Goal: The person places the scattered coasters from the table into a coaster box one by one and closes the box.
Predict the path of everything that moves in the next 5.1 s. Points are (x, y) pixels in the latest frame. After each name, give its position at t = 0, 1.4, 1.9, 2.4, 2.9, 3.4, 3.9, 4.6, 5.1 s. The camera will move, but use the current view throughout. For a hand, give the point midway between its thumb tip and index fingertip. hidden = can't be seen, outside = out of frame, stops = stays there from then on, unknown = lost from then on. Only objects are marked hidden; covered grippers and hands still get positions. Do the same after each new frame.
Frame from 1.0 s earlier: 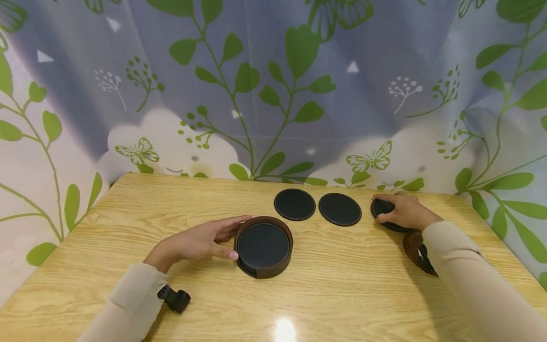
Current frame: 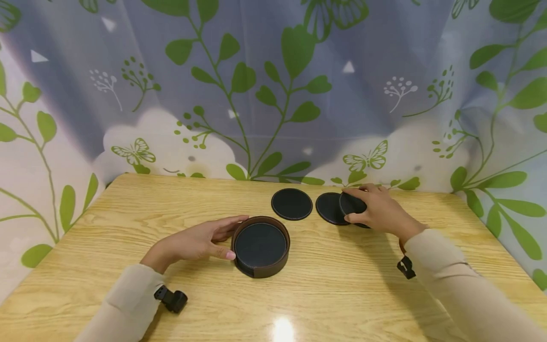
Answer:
round black coaster: (356, 208) (268, 234) (256, 241) (253, 244) (253, 245) (254, 245) (254, 245) (260, 244) (260, 244)
right hand: (340, 201) (258, 228) (247, 234) (242, 235) (243, 236) (244, 236) (246, 234) (264, 215) (294, 199)

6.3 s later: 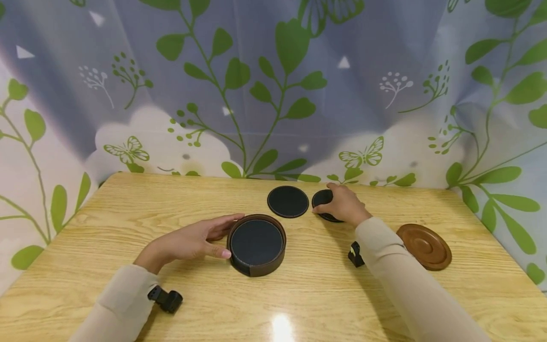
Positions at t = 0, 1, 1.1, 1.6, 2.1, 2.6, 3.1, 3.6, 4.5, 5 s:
round black coaster: (327, 204) (327, 205) (327, 205) (326, 205) (317, 203) (292, 211) (272, 222) (253, 237) (248, 241) (248, 244)
right hand: (318, 194) (318, 197) (317, 198) (316, 199) (308, 197) (285, 204) (265, 216) (246, 228) (239, 232) (240, 233)

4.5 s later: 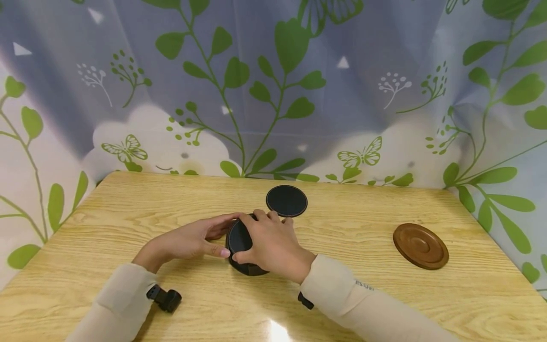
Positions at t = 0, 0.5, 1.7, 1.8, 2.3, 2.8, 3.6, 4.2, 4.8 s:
right hand: (238, 231) (238, 232) (245, 222) (246, 219) (265, 200) (273, 194) unknown

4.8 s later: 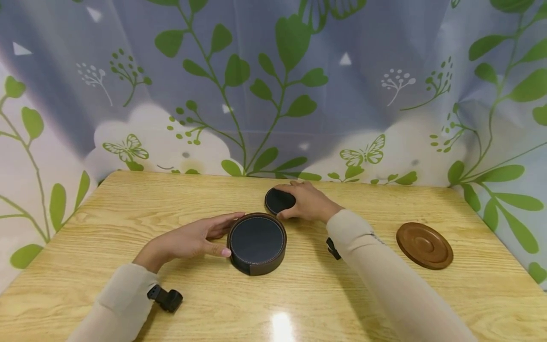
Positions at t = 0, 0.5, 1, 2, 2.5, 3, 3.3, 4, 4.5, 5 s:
round black coaster: (283, 200) (279, 197) (264, 206) (253, 237) (252, 238) (252, 239) stops
right hand: (276, 199) (272, 195) (259, 204) (247, 235) (247, 236) (250, 236) (251, 236) (252, 235) (255, 233) (270, 225)

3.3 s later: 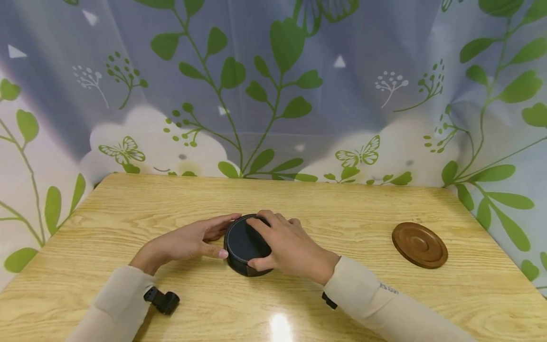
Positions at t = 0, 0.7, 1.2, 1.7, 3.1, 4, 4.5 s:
round brown wooden lid: (420, 245) (420, 245) (420, 245) (420, 245) (420, 245) (413, 242) (391, 239)
right hand: (248, 237) (249, 236) (252, 234) (266, 226) (380, 224) (395, 232) (374, 229)

